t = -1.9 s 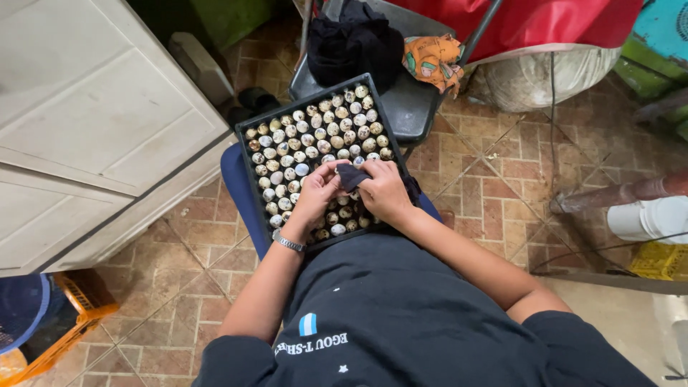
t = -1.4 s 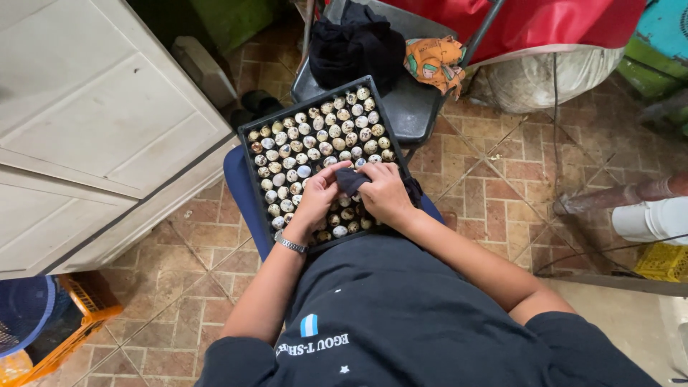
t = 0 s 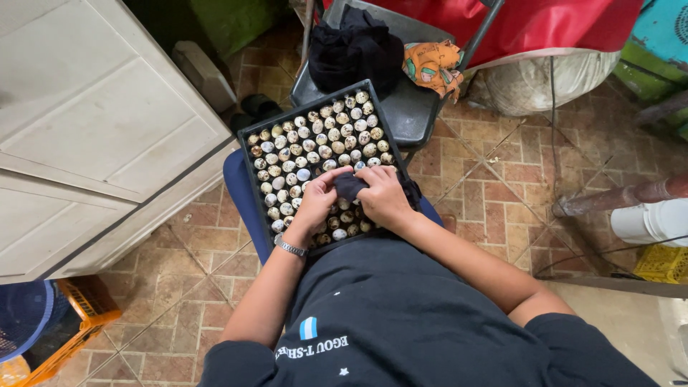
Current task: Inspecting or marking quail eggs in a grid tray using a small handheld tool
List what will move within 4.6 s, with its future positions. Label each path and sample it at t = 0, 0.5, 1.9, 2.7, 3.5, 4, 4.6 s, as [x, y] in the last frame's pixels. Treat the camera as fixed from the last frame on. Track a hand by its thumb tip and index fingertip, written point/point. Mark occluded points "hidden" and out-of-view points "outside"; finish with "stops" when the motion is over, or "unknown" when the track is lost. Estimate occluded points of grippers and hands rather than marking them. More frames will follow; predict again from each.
left hand: [347, 183]/[350, 166] [348, 183]/[349, 167] [344, 179]/[349, 168] [343, 177]/[348, 167] [337, 174]/[344, 165] stops
right hand: [359, 188]/[364, 194] [361, 184]/[358, 184] [363, 185]/[358, 182] [361, 186]/[358, 181] [362, 185]/[361, 188] stops

